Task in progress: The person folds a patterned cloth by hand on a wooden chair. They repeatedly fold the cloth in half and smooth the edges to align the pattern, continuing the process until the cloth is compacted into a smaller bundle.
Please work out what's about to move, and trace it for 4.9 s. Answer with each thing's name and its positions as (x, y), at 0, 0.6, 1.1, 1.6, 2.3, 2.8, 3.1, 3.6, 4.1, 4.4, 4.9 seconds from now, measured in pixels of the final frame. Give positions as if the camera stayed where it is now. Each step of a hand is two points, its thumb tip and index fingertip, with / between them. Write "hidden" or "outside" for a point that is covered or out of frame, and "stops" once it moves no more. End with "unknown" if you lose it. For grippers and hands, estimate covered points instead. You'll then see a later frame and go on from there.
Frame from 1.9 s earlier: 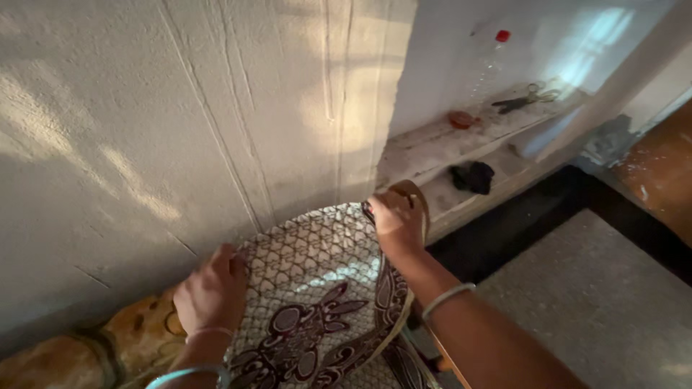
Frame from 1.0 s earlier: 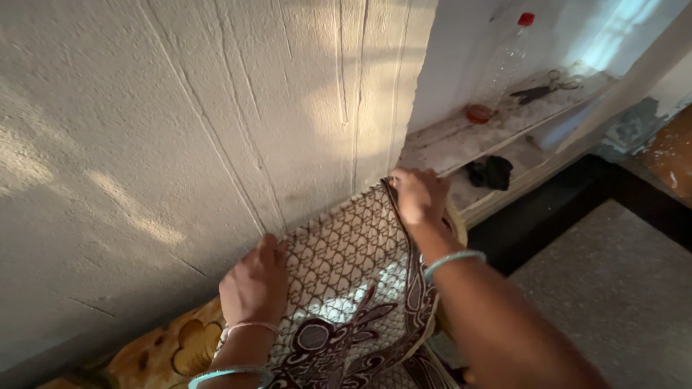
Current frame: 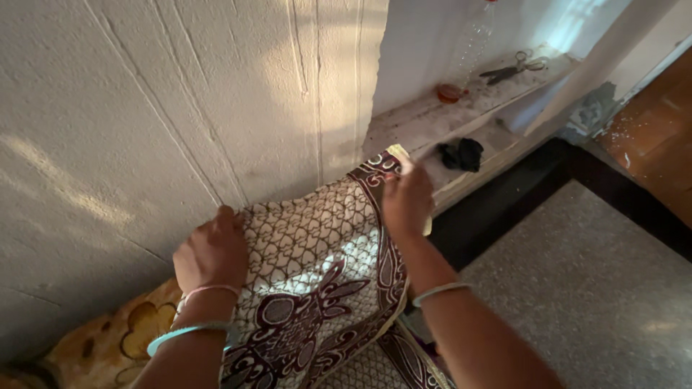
cream and maroon patterned cloth: (297, 297) (294, 296) (298, 287) (291, 292) (285, 294) (275, 295) (270, 299) (264, 305) (272, 304) (272, 308) (267, 306)
left hand: (238, 218)/(231, 222) (237, 216)/(228, 222) (236, 213)/(227, 219) (238, 210)/(228, 218) (242, 215)/(230, 222) (211, 255)/(201, 267) (163, 264)/(164, 254) (167, 249)/(158, 255) (168, 245)/(159, 256) (165, 253)/(153, 255) (156, 286)/(147, 284)
right hand: (389, 169)/(417, 154) (408, 172)/(411, 169) (404, 152)/(408, 150) (299, 185)/(304, 178) (263, 209)/(278, 210) (265, 204)/(274, 205) (265, 207)/(276, 221) (265, 207)/(267, 205) (169, 237)/(187, 249) (169, 240)/(194, 258) (174, 236)/(193, 246)

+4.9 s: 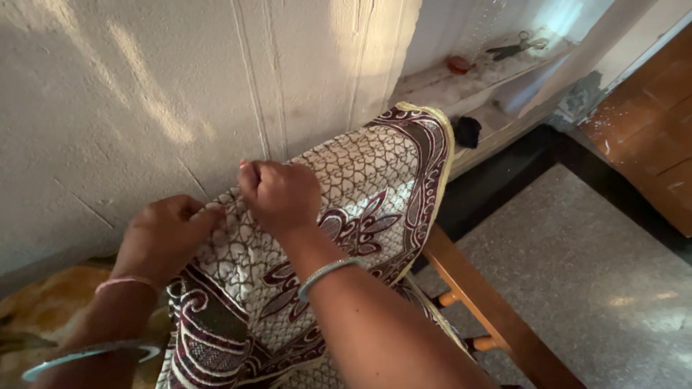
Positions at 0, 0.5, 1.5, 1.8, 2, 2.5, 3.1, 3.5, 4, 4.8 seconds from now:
left hand: (220, 212)/(204, 214) (173, 207)/(157, 216) (223, 182)/(215, 178) (254, 178)/(250, 183) (265, 183)/(253, 184) (253, 184)/(241, 189) (242, 173)/(228, 173) (244, 169)/(240, 157) (332, 167)/(312, 153) (355, 197)/(316, 162)
right hand: (246, 163)/(255, 178) (248, 161)/(256, 181) (249, 166)/(255, 170) (260, 163)/(252, 158) (285, 158)/(285, 157) (307, 155)/(303, 153) (296, 156)/(294, 155) (300, 161)/(306, 163) (322, 161)/(324, 153) (415, 127)/(415, 120)

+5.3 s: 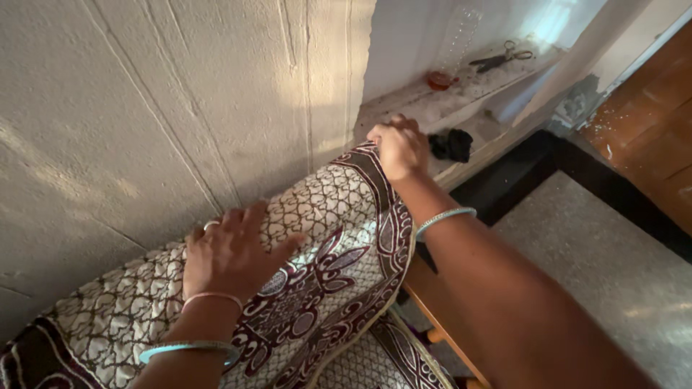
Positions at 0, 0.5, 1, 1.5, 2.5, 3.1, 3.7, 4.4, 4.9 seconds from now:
left hand: (298, 233)/(257, 206) (295, 229)/(257, 207) (305, 235)/(264, 182) (297, 239)/(278, 191) (284, 241)/(314, 205) (283, 243)/(314, 210) (288, 243)/(316, 208) (291, 252)/(316, 210) (287, 248)/(314, 209)
right hand: (376, 135)/(374, 138) (342, 169)/(341, 166) (369, 194)/(385, 162) (354, 229)/(387, 215) (352, 269)/(374, 270) (367, 267)/(396, 267) (379, 301)/(393, 296) (325, 236)/(354, 232) (327, 267)/(350, 268)

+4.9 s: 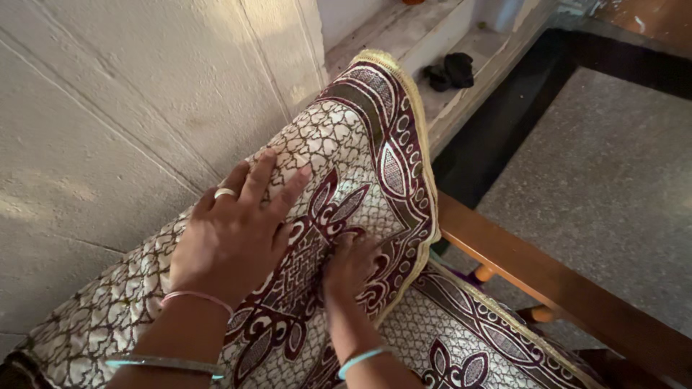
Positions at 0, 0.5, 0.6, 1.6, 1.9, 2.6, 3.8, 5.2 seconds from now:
cream and maroon patterned cloth: (287, 270) (276, 271) (272, 276) (281, 278) (281, 273) (284, 267) (299, 262) (272, 287)
left hand: (287, 218)/(306, 165) (282, 220)/(307, 163) (275, 211)/(307, 162) (280, 209)/(305, 166) (275, 208)/(304, 165) (282, 219)/(299, 166) (291, 220)/(289, 171) (217, 288)/(196, 238)
right hand: (348, 233)/(375, 229) (296, 225)/(322, 201) (287, 242)/(318, 218) (314, 199)/(344, 180) (351, 203)/(371, 200) (350, 174)/(382, 157) (266, 140)/(272, 131) (111, 215)/(161, 193)

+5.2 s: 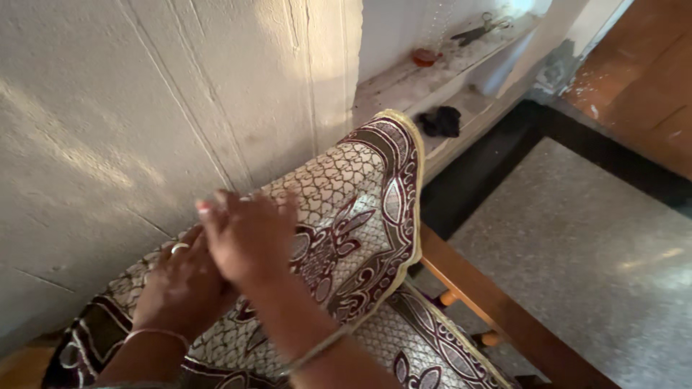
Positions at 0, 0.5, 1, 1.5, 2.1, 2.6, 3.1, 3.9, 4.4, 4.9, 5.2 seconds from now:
cream and maroon patterned cloth: (292, 270) (283, 273) (255, 297) (250, 302) (251, 296) (246, 298) (256, 292) (268, 280) (261, 284) (272, 287) (271, 288)
left hand: (248, 266)/(233, 226) (229, 281)/(212, 224) (195, 320)/(166, 258) (160, 319)/(123, 275) (127, 342)/(115, 338) (45, 283)/(29, 288) (68, 291)/(65, 297) (149, 243)/(148, 250) (154, 237)/(138, 248) (136, 240)/(131, 248) (137, 266)/(128, 261)
right hand: (196, 197)/(220, 187) (214, 194)/(226, 196) (134, 235)/(171, 247) (149, 235)/(168, 236) (153, 240)/(172, 239) (150, 236)/(168, 245) (145, 245)/(171, 254) (135, 243)/(163, 229) (147, 254)/(167, 231) (168, 240)/(163, 232) (158, 237)/(153, 235)

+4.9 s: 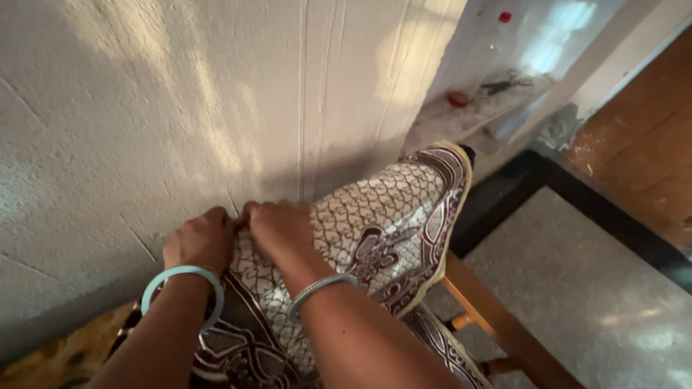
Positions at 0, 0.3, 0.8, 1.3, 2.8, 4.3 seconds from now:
cream and maroon patterned cloth: (337, 272) (338, 273) (328, 270) (319, 283) (290, 314) (288, 322)
left hand: (235, 219)/(224, 226) (237, 239)/(225, 236) (233, 240)/(230, 242) (210, 284)/(199, 269) (157, 373)/(116, 340) (99, 320)/(88, 317)
right hand: (260, 222)/(250, 216) (251, 218)/(244, 217) (233, 222)/(242, 228) (234, 238)/(248, 240) (154, 297)/(180, 285) (160, 302)/(170, 273)

